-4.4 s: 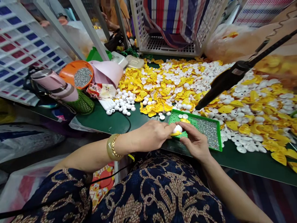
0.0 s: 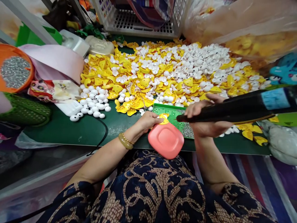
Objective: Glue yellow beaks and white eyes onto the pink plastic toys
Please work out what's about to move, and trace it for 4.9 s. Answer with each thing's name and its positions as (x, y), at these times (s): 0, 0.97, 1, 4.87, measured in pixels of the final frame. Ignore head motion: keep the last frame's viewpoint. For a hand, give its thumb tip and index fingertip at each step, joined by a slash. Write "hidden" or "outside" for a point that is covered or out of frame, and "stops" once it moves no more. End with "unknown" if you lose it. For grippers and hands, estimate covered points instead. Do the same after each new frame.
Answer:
black electric screwdriver: (241, 108) (208, 102) (209, 101) (207, 80)
right hand: (223, 125)/(206, 98) (197, 108)/(195, 98) (198, 108)/(197, 97) (127, 81)/(130, 77)

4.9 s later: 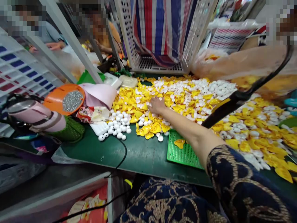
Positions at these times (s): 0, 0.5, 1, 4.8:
right hand: (150, 105)/(152, 101) (191, 104)/(190, 101) (165, 122)/(163, 111) (260, 159)/(259, 159)

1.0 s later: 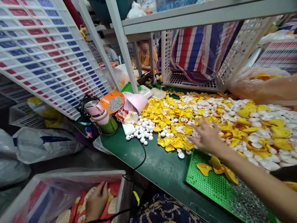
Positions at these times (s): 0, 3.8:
right hand: (190, 137)/(189, 126) outside

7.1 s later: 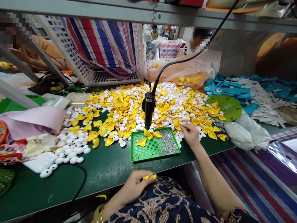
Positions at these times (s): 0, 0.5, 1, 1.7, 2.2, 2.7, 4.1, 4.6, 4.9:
yellow plastic beak: (150, 178) (115, 177) (77, 176) (116, 165) (114, 140) hidden hidden hidden hidden
white plastic eye piece: hidden (176, 114) (156, 142) (147, 147) (147, 131) (153, 149) stops
right hand: (182, 125)/(180, 126) (174, 113)/(173, 114) (156, 144)/(155, 144) (145, 150)/(143, 147) (144, 136)/(142, 131) (151, 150)/(150, 145) stops

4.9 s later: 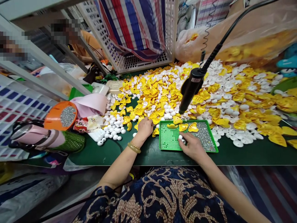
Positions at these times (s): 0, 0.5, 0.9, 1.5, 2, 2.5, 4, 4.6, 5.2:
white plastic eye piece: (181, 138) (181, 137) (179, 140) (177, 140) (187, 134) (192, 134) (186, 136) (185, 138) (185, 139)
white plastic eye backing: hidden (151, 133) (155, 138) (165, 148) (163, 134) hidden (181, 135) (182, 138) (182, 138)
left hand: (153, 124)/(153, 126) (150, 126)/(151, 126) (171, 151)/(173, 150) (165, 146)/(166, 144) (167, 139)/(166, 137) (169, 137)/(167, 135) (183, 137)/(183, 134) (183, 140)/(183, 136) (183, 143)/(186, 138)
right hand: (180, 139)/(177, 133) (182, 136)/(181, 130) (176, 146)/(168, 141) (175, 147)/(169, 141) (183, 135)/(184, 133) (188, 137)/(187, 134) (185, 139)/(184, 134) (185, 142)/(183, 136) (184, 143)/(181, 139)

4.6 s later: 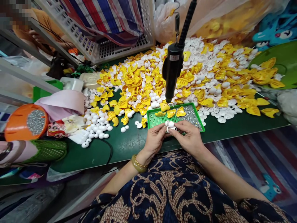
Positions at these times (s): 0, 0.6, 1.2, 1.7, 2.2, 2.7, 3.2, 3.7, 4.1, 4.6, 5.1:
white plastic eye piece: (171, 125) (171, 126) (171, 130) (171, 132) hidden hidden hidden hidden hidden hidden hidden
white plastic eye backing: (168, 125) (168, 126) (169, 133) (169, 135) hidden hidden hidden hidden hidden hidden hidden
white plastic eye backing: hidden hidden hidden hidden (140, 126) (138, 124) (151, 133) (156, 127) (158, 128) (160, 132) (161, 133)
white plastic eye piece: hidden hidden hidden hidden hidden (169, 130) (168, 130) (160, 132) (165, 128) (162, 131) (162, 132)
left hand: (169, 127)/(169, 123) (169, 130)/(172, 125) (172, 137)/(171, 124) (173, 137)/(176, 133) unknown
right hand: (171, 129)/(169, 124) (170, 130)/(167, 127) (172, 131)/(169, 123) (171, 131)/(169, 129) (202, 124)/(199, 119) (174, 130)/(171, 129) (165, 131)/(163, 125) (157, 135)/(160, 130) (162, 133)/(161, 128) (161, 136)/(158, 130) (162, 136)/(159, 131)

